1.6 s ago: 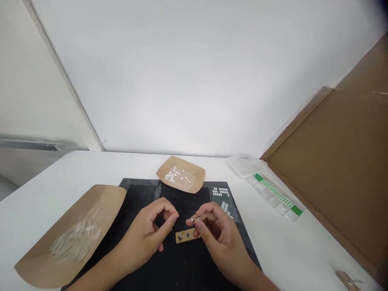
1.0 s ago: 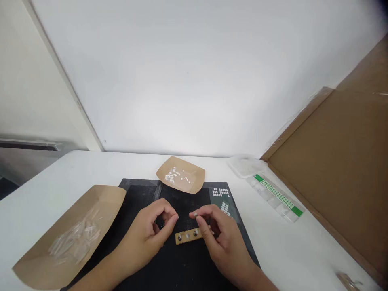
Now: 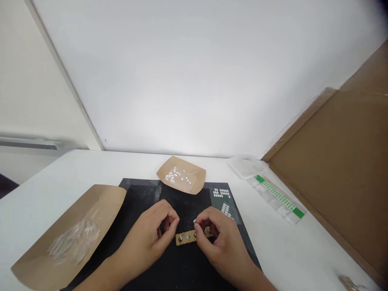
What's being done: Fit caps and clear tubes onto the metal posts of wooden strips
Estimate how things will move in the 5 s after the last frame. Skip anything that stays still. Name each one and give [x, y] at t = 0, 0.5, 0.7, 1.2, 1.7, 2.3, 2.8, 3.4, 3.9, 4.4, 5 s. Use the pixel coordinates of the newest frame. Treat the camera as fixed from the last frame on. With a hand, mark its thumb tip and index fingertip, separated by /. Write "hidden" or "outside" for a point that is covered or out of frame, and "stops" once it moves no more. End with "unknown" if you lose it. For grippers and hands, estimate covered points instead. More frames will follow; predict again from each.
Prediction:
metal post with white top: [196, 222] [192, 228] [191, 227] [188, 233] [187, 236] [188, 236] [189, 235] hidden hidden [189, 237] [189, 237]
left hand: [177, 220]/[176, 228] [175, 219]/[174, 228] [175, 219]/[174, 226] [176, 222]/[176, 229] [175, 222]/[175, 229] [175, 222]/[175, 229] [175, 223]/[175, 229] [188, 228]/[184, 241] [186, 223]/[189, 243] [183, 227]/[182, 233] [175, 222]/[177, 229]
right hand: [198, 226]/[198, 230] [195, 231]/[194, 234] [195, 231]/[194, 233] [192, 229]/[189, 229] [193, 235]/[190, 236] [191, 239]/[189, 235] [194, 235]/[190, 234] [188, 232]/[188, 227] [195, 228]/[195, 234] [201, 186]/[199, 187] [183, 171]/[184, 165]

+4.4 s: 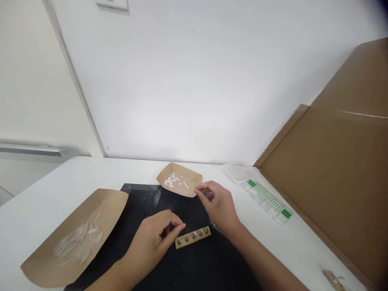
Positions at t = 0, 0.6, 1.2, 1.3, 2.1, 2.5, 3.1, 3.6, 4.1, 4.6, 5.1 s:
metal post with white top: [194, 235] [194, 235] [194, 235] [194, 235] [194, 235] [194, 235] [194, 235] [195, 233] [193, 231] [199, 226] [190, 237]
left hand: [182, 225]/[181, 231] [175, 220]/[177, 227] [176, 221]/[177, 229] [176, 221]/[177, 229] [174, 220]/[182, 218] [180, 231]/[186, 215] [180, 240]/[186, 230] [179, 240]/[184, 223] [178, 241]/[183, 229] [178, 242]/[182, 229] [183, 240]/[190, 231]
right hand: [198, 189]/[196, 190] [181, 176]/[182, 170] [183, 176]/[185, 176] [183, 176]/[184, 173] [183, 176]/[188, 184] [193, 204]/[192, 206] [204, 218]/[198, 218] [193, 236]/[199, 235] [195, 232]/[199, 236] [197, 228]/[198, 230] [192, 237]/[192, 243]

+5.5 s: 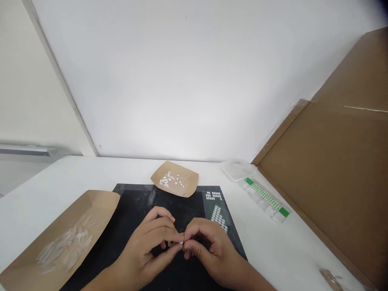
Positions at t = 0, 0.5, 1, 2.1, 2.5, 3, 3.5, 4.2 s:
metal post with white top: [183, 242] [185, 245] [184, 238] [183, 237] [181, 235] [182, 232] [181, 239] [179, 242]
left hand: [177, 241]/[184, 242] [175, 241]/[180, 247] [176, 237]/[181, 242] [174, 236]/[180, 241] [177, 233]/[180, 240] [177, 236]/[183, 239] [175, 238]/[180, 242] [172, 244]/[177, 246]
right hand: [185, 243]/[184, 249] [182, 254]/[183, 247] [186, 242]/[183, 241] [183, 241]/[182, 241] [183, 238]/[181, 238] [181, 233]/[182, 237] [182, 242]/[181, 242] [183, 242]/[181, 243]

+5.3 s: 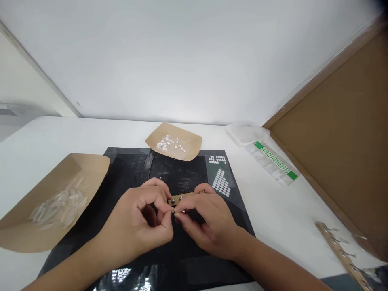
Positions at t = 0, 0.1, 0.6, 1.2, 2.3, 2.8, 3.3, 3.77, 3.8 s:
metal post with white top: [176, 211] [175, 211] [174, 215] [178, 213] [184, 224] [183, 217] [182, 211] [198, 184] [198, 183]
left hand: [168, 212]/[163, 223] [167, 213]/[163, 222] [176, 224]/[164, 226] [178, 214]/[176, 222] [180, 228]/[179, 233] [176, 211]/[177, 228] [174, 209]/[174, 222] [174, 202]/[186, 194] [175, 202]/[186, 193]
right hand: [178, 214]/[179, 214] [178, 214]/[178, 213] [178, 214]/[176, 216] [182, 213]/[180, 210] [192, 220]/[188, 229] [188, 216]/[186, 220] [183, 214]/[180, 211] [199, 186]/[198, 187] [200, 185]/[199, 187]

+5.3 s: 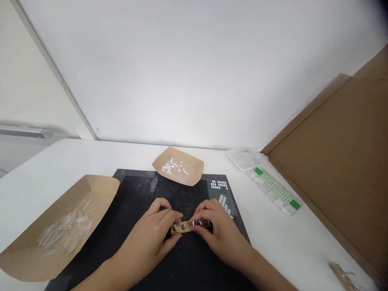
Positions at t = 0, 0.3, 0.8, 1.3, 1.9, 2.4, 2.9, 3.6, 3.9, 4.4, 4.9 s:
metal post with white top: [200, 223] [200, 223] [200, 222] [211, 211] [205, 227] [197, 246] [197, 246] [192, 237] [190, 237] [188, 239] [187, 242]
left hand: [175, 231]/[184, 221] [175, 231]/[183, 221] [174, 231]/[183, 222] [179, 233]/[185, 223] [185, 249]/[197, 256] [181, 239]/[190, 244] [182, 238]/[190, 236] [182, 236]/[190, 238] [180, 235]/[189, 240] [180, 239]/[188, 243] [180, 242]/[184, 248]
right hand: [194, 226]/[190, 226] [195, 229]/[194, 222] [198, 222]/[202, 224] [206, 208]/[206, 209] [186, 263]/[188, 252] [189, 261]/[189, 242] [190, 257]/[189, 247] [194, 241]/[192, 251] [192, 242]/[191, 254] [190, 244]/[190, 254] [188, 248]/[190, 259]

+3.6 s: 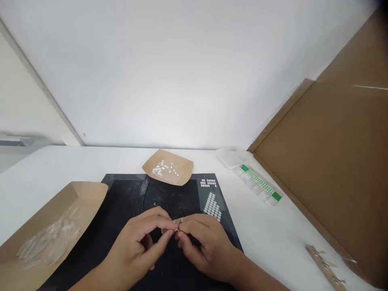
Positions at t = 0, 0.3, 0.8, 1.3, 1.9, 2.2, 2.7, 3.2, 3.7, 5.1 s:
metal post with white top: [177, 230] [176, 231] [174, 233] [173, 237] [173, 237] [173, 242] [174, 247] [176, 243] [174, 245] [174, 233]
left hand: [169, 232]/[177, 233] [168, 231]/[176, 235] [168, 235]/[175, 238] [168, 238]/[171, 243] [172, 240]/[174, 243] [175, 245]/[175, 245] [172, 250]/[173, 253] [170, 243]/[174, 248] [169, 244]/[171, 246] [165, 237]/[172, 240]
right hand: [181, 235]/[179, 245] [179, 237]/[178, 248] [177, 238]/[178, 249] [175, 243]/[178, 253] [176, 239]/[175, 257] [177, 239]/[176, 256] [178, 242]/[177, 246] [179, 238]/[176, 242] [177, 241]/[173, 245] [177, 234]/[171, 236]

